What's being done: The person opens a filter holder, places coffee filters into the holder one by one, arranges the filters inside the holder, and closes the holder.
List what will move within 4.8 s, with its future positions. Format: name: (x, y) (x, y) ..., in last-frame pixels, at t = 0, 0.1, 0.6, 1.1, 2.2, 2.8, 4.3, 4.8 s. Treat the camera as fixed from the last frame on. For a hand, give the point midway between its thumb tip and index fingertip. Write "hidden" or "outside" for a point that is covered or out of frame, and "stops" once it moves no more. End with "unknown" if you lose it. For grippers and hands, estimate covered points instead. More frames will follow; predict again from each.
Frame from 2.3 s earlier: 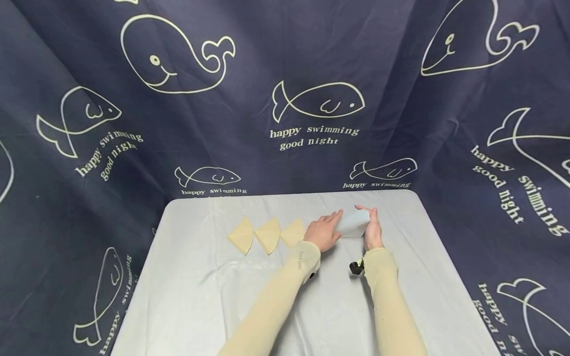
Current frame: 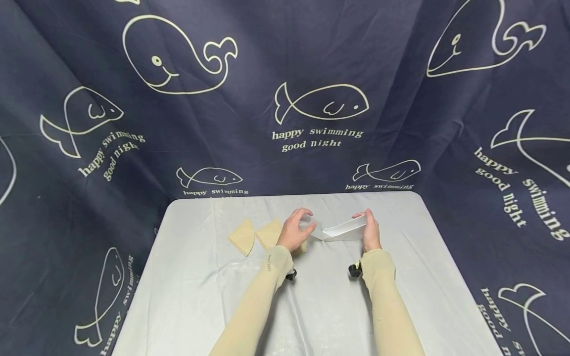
brown paper coffee filter: (243, 237) (243, 237) (243, 237) (243, 237) (243, 237) (244, 236) (237, 233) (261, 213)
left hand: (320, 220) (320, 220) (320, 220) (303, 214) (236, 239) (237, 241) (228, 233) (252, 214)

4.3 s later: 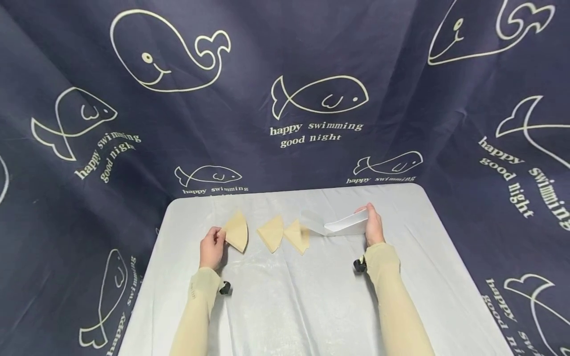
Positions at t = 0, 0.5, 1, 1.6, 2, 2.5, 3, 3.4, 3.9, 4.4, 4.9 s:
brown paper coffee filter: (237, 231) (260, 211) (276, 210) (283, 212) (289, 215) (291, 213) (291, 211) (292, 216) (289, 208) (291, 206) (292, 211)
left hand: (229, 232) (252, 212) (267, 211) (274, 211) (282, 212) (286, 217) (288, 222) stops
right hand: (370, 208) (370, 209) (370, 206) (352, 187) (307, 201) (309, 204) (309, 203) (302, 196) (304, 199) (305, 197) (299, 200)

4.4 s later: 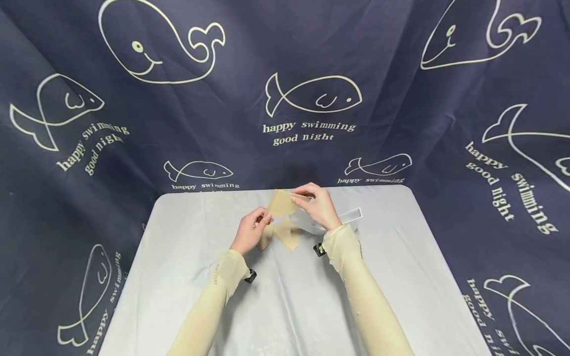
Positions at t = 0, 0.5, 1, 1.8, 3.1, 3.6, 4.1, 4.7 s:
white filter holder with translucent lid: (347, 219) (347, 219) (347, 219) (347, 219) (347, 219) (347, 219) (347, 219) (336, 220)
brown paper coffee filter: (282, 205) (284, 209) (281, 209) (289, 219) (286, 219) (288, 214) (288, 211) (301, 209)
left hand: (276, 218) (277, 220) (278, 217) (284, 219) (283, 225) (283, 224) (277, 220) (291, 214)
right hand: (297, 195) (290, 199) (291, 197) (289, 207) (290, 205) (296, 203) (322, 197) (367, 202)

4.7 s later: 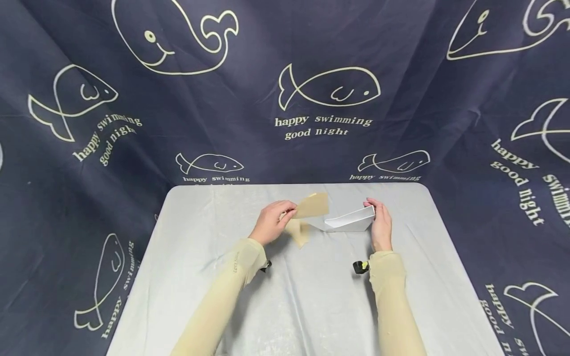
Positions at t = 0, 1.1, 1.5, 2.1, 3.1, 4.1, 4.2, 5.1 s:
brown paper coffee filter: (313, 206) (352, 207) (354, 210) stops
left hand: (302, 211) (341, 212) (342, 217) (345, 222) (344, 221) (259, 215) (258, 221) (263, 226)

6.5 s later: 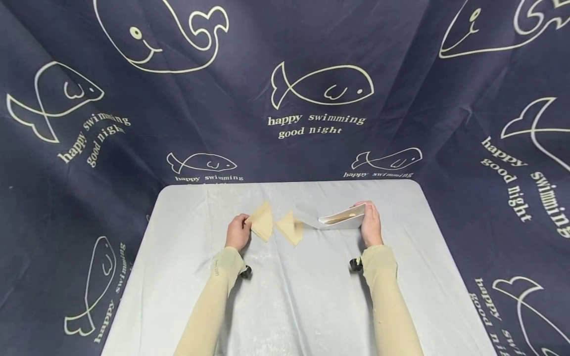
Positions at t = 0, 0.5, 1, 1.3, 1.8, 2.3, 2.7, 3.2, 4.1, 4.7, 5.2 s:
brown paper coffee filter: (262, 222) (266, 214) (272, 211) (280, 211) (286, 212) (287, 209) (287, 208) (289, 208) (291, 207) (291, 200) (291, 205)
left hand: (256, 221) (259, 214) (266, 210) (273, 210) (280, 211) (285, 217) (283, 216) (285, 216) (285, 218) (287, 212) (287, 214)
right hand: (369, 205) (371, 200) (350, 186) (319, 190) (299, 203) (301, 200) (307, 189) (305, 193) (307, 194) (310, 198) (307, 193)

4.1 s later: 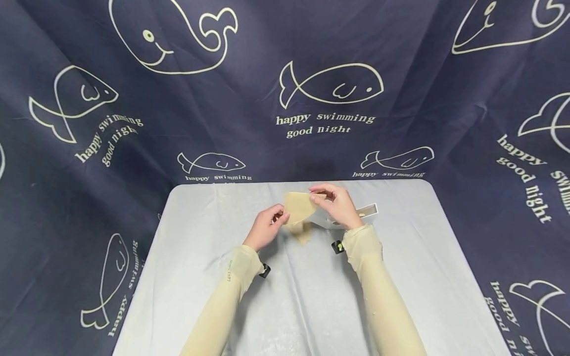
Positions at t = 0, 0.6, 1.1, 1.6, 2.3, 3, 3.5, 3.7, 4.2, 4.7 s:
brown paper coffee filter: (299, 207) (299, 199) (299, 204) (302, 205) (299, 206) (298, 209) (295, 202) (296, 204) (304, 203) (308, 199)
left hand: (293, 218) (295, 211) (295, 214) (294, 214) (298, 216) (299, 215) (295, 208) (296, 209) (299, 205) (301, 197)
right hand: (315, 193) (318, 197) (316, 193) (316, 194) (316, 194) (305, 198) (308, 191) (309, 189) (318, 188) (335, 183)

